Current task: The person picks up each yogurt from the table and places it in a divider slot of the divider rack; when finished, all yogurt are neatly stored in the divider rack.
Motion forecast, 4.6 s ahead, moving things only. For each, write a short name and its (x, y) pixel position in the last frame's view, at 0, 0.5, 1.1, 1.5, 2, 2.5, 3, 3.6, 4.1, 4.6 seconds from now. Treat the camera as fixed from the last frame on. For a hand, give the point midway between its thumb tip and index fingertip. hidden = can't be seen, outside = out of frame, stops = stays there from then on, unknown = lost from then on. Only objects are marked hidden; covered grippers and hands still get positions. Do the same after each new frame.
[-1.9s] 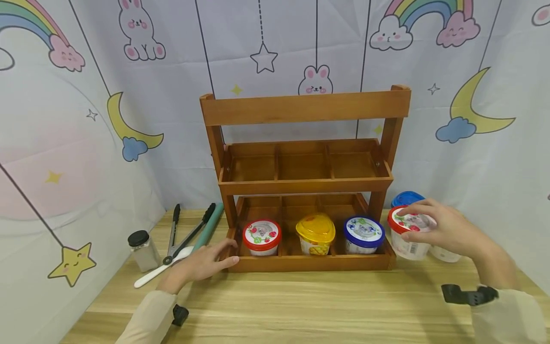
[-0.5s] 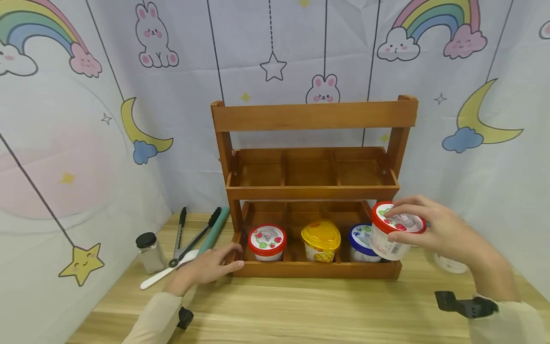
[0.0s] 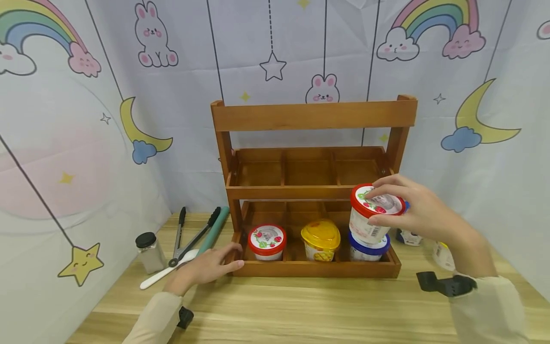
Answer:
red-lidded strawberry yogurt cup: (375, 212) (359, 200) (335, 181) (312, 175) (292, 167) (278, 160) (270, 159) (265, 163) stops
right hand: (362, 210) (347, 199) (323, 182) (303, 178) (282, 172) (268, 166) (261, 166) (254, 173) (250, 176) (256, 176)

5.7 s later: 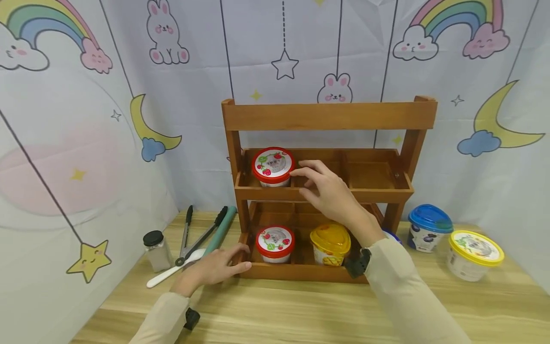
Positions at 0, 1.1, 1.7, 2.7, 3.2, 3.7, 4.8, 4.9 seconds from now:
right hand: (291, 183) (332, 187) (352, 191) (390, 198) (408, 206) (425, 212) (439, 225) (440, 226)

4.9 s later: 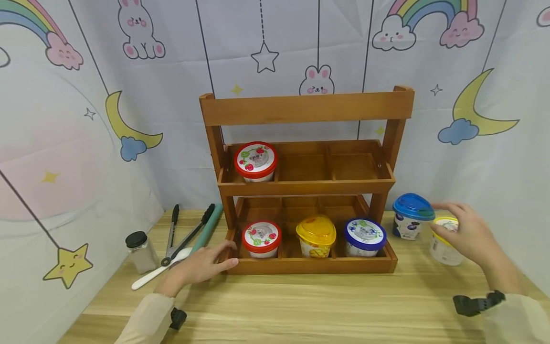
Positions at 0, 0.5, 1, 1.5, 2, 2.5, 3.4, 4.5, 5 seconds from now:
yogurt cup with round yellow-rimmed lid: (449, 241) (449, 241) (449, 241) (450, 241) (450, 241) (448, 245) (442, 236) (423, 210) (411, 203)
right hand: (422, 214) (423, 222) (427, 228) (427, 231) (429, 232) (426, 235) (418, 227) (400, 207) (390, 199)

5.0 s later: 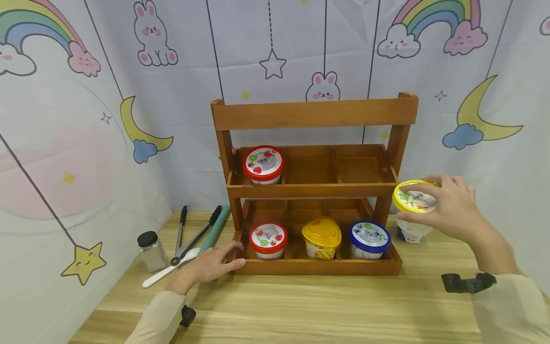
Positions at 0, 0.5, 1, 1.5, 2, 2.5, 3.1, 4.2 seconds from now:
yogurt cup with round yellow-rimmed lid: (415, 206) (402, 193) (390, 180) (370, 165) (350, 160) (332, 159) (322, 161) (319, 163)
right hand: (394, 203) (383, 193) (370, 180) (350, 169) (333, 168) (317, 170) (306, 171) (302, 171)

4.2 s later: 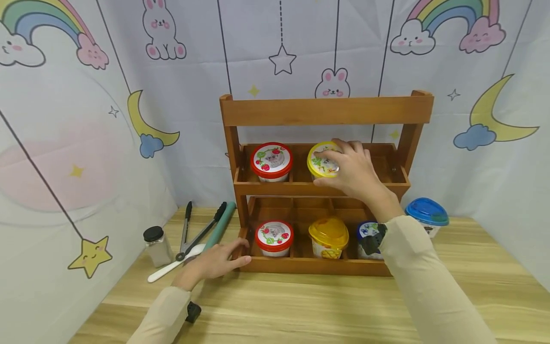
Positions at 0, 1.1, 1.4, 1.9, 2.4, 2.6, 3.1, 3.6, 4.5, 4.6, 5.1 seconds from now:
right hand: (310, 169) (321, 172) (330, 172) (344, 175) (369, 180) (380, 182) (399, 188) (407, 192) (413, 210) (413, 211) (413, 218)

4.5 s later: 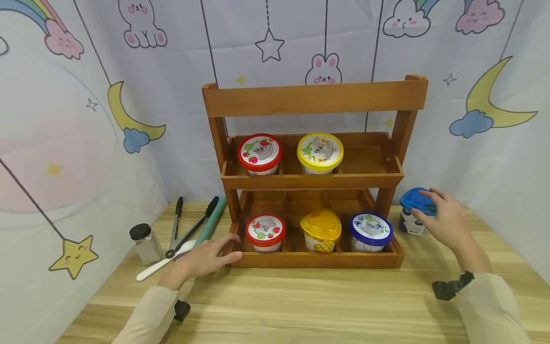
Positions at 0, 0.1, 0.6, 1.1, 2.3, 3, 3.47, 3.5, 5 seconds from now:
yogurt cup with triangular blue lid: (417, 210) (417, 210) (417, 210) (417, 211) (420, 203) (425, 194) (431, 187) (432, 187) (428, 139)
right hand: (408, 200) (408, 201) (407, 208) (405, 213) (406, 208) (409, 198) (417, 192) (417, 192) (404, 152)

